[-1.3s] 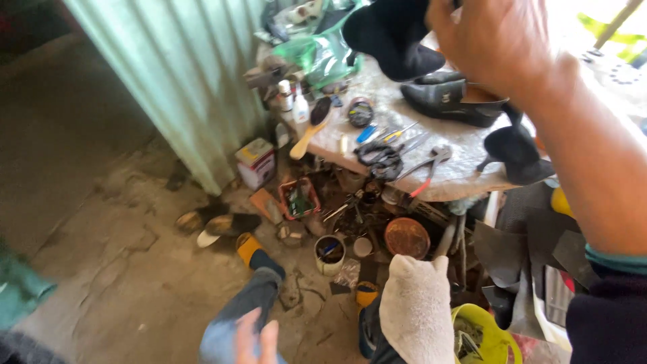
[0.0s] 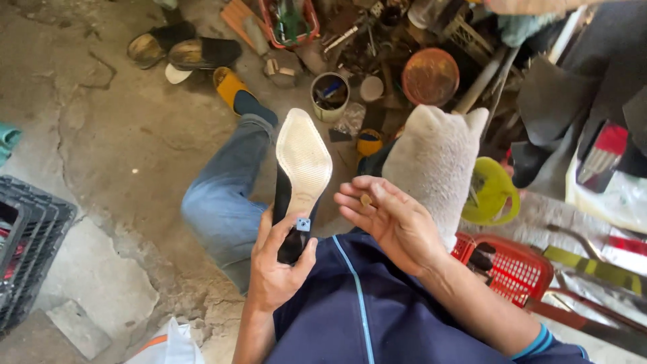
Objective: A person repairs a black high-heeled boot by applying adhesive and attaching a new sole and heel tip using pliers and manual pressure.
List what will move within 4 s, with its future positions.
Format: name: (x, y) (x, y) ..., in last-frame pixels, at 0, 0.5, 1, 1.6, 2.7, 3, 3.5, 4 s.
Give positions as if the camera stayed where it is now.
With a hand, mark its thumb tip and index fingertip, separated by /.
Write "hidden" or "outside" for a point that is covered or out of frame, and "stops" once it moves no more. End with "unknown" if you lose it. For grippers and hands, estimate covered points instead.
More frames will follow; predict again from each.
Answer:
black high-heeled boot with cream sole: (301, 180) (324, 178) (333, 171) (336, 166) (330, 163) (328, 161) (324, 159) (336, 162)
small tan heel tip with metal pin: (366, 200) (380, 205) (380, 232) (375, 247) (371, 236) (371, 234) (369, 228) (361, 196)
left hand: (312, 239)/(302, 215) (329, 240)/(322, 215) (330, 241)/(333, 219) (331, 238)/(340, 223) (326, 225)/(343, 213) (327, 223)/(342, 212) (328, 222)/(346, 209) (360, 220)/(346, 198)
right hand: (376, 188)/(354, 184) (384, 214)/(365, 197) (385, 244)/(368, 222) (386, 246)/(368, 241) (381, 225)/(366, 224) (380, 223)/(363, 223) (380, 219)/(373, 214) (367, 226)/(375, 181)

